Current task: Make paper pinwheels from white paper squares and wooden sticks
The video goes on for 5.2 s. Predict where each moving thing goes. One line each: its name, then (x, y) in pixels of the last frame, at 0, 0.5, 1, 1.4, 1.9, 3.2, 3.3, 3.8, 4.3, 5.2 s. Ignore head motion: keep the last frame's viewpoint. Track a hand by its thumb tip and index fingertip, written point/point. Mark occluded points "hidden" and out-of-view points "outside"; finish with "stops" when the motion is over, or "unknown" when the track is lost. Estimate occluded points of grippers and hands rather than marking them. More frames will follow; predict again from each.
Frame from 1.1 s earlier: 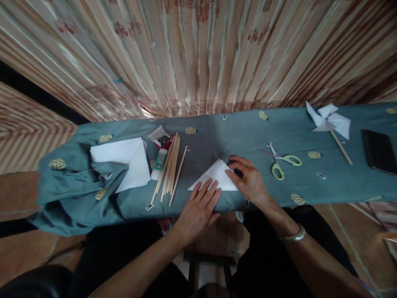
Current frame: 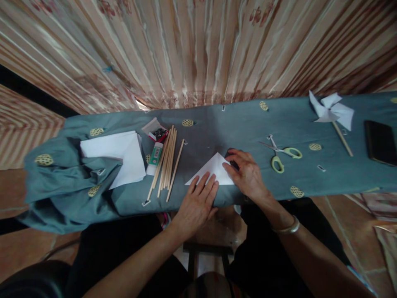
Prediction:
white paper square: (214, 171) (216, 169) (219, 172) (218, 173) (218, 172) (222, 180) (219, 183) (218, 182) (211, 172) (210, 167)
left hand: (216, 206)/(218, 184) (216, 204)/(219, 184) (191, 206)/(195, 187) (192, 206)/(197, 187) (196, 206)/(196, 188) (203, 194)/(213, 190) (197, 192)/(206, 188) (205, 200)/(210, 195) (199, 186)/(201, 177) (220, 202)/(217, 178)
right hand: (225, 163)/(225, 161) (226, 183)/(224, 166) (256, 184)/(255, 167) (243, 175)/(238, 163) (232, 169)/(231, 166) (241, 186)/(228, 178) (240, 192)/(229, 186) (238, 198)/(225, 195) (223, 168)/(222, 167) (219, 162)/(221, 165)

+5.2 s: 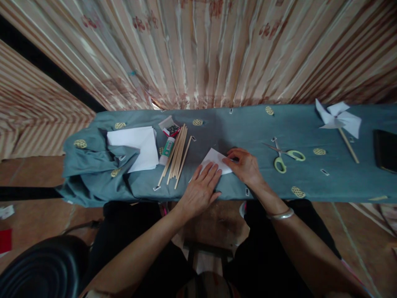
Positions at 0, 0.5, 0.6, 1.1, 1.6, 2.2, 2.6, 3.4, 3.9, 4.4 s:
white paper square: (215, 162) (215, 162) (215, 162) (215, 162) (215, 160) (217, 164) (215, 166) (222, 159) stops
wooden stick: (184, 162) (184, 162) (184, 162) (184, 162) (184, 162) (184, 162) (190, 166) (191, 175) stops
left hand: (222, 194)/(221, 172) (222, 196)/(220, 172) (222, 196)/(221, 172) (222, 196)/(221, 173) (222, 196)/(221, 172) (209, 197)/(210, 176) (194, 205)/(196, 184) (199, 204)/(200, 182) (216, 198)/(214, 175) (215, 188)/(212, 168)
right hand: (224, 158)/(225, 161) (224, 158)/(226, 161) (224, 158)/(226, 161) (224, 160)/(225, 151) (223, 170)/(229, 153) (243, 167)/(251, 151) (243, 167)/(248, 152) (250, 168)/(248, 154) (253, 167)/(250, 155) (231, 160)/(233, 149)

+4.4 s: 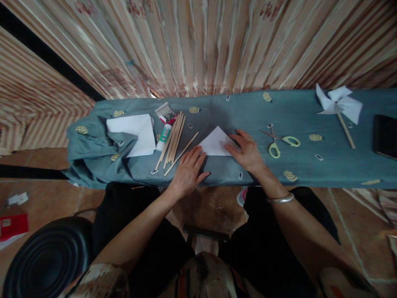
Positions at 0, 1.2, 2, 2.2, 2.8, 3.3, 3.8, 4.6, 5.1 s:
white paper square: (217, 144) (216, 136) (221, 138) (225, 144) (213, 135) (210, 126) (208, 119) (199, 110) (206, 116)
green-handled scissors: (277, 141) (277, 141) (277, 141) (277, 141) (277, 141) (277, 144) (248, 148) (241, 149) (232, 156)
left hand: (209, 172)/(206, 154) (198, 147)/(194, 131) (211, 148)/(206, 153) (213, 153)/(204, 161) (205, 142)/(202, 146) (200, 136)/(198, 138) (195, 130)/(192, 131) (188, 123)/(186, 122) (193, 126)/(191, 120)
right hand: (226, 146)/(228, 136) (233, 145)/(231, 142) (253, 128)/(252, 123) (247, 130)/(249, 130) (272, 118)/(263, 124) (274, 148)/(278, 139) (254, 155)/(253, 148) (250, 156)/(233, 150) (237, 169)/(223, 158)

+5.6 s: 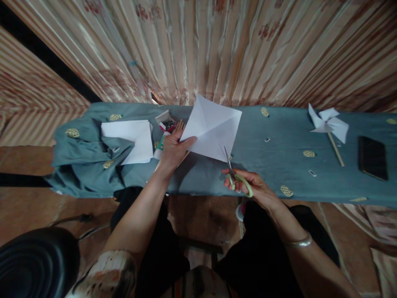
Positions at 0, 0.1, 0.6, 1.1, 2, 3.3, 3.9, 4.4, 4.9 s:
white paper square: (211, 128) (211, 128) (211, 129) (211, 129) (212, 130) (216, 133) (215, 133) (220, 138) (219, 138)
left hand: (197, 138)/(195, 133) (197, 139)/(195, 134) (197, 138)/(195, 133) (197, 139)/(195, 133) (196, 138)/(195, 133) (201, 141)/(198, 135) (200, 142)/(199, 137) (204, 146)/(203, 141) (204, 147)/(203, 142)
right hand: (236, 185)/(222, 172) (236, 185)/(222, 172) (237, 186)/(222, 173) (236, 188)/(222, 173) (230, 186)/(222, 176) (228, 181)/(222, 173) stops

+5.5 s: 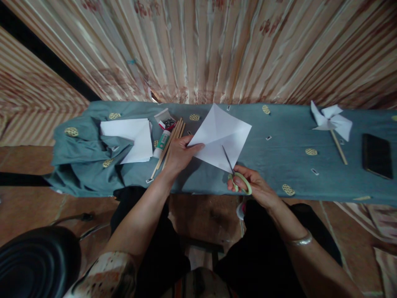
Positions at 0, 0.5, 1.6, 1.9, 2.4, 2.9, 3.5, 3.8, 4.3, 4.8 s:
white paper square: (220, 137) (219, 137) (221, 138) (220, 138) (218, 136) (218, 148) (228, 146) (221, 143) (198, 124) (202, 127)
green-handled scissors: (234, 172) (234, 172) (234, 172) (234, 172) (232, 172) (278, 147) (262, 144) (251, 144) (229, 166) (214, 175)
left hand: (205, 146)/(203, 142) (204, 145)/(203, 142) (205, 147)/(203, 145) (205, 147)/(203, 144) (203, 145)/(201, 143) (202, 152)/(201, 147) (198, 137)/(202, 133) (224, 156)/(221, 147) (203, 140)/(196, 134) (205, 140)/(198, 133)
right hand: (231, 179)/(229, 179) (234, 179)/(232, 183) (229, 180)/(230, 180) (229, 179)/(227, 180) (230, 178)/(223, 180) (263, 157)/(266, 147) (245, 155)/(251, 145) (234, 152)/(241, 144) (223, 170)/(219, 168) (207, 182)/(206, 181)

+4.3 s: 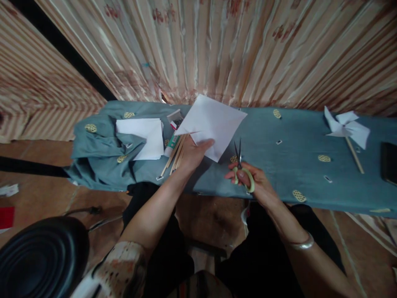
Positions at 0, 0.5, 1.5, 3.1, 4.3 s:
white paper square: (210, 125) (214, 127) (213, 128) (217, 130) (225, 137)
green-handled scissors: (240, 167) (225, 175) (225, 175) (226, 174) (229, 173)
left hand: (214, 140)/(207, 134) (216, 140)/(209, 134) (217, 141)/(211, 136) (216, 146)/(213, 140) (222, 152)/(218, 148)
right hand: (234, 171)/(229, 169) (218, 181)/(216, 181) (218, 182)/(218, 183) (218, 181)/(218, 180) (222, 177)/(222, 181)

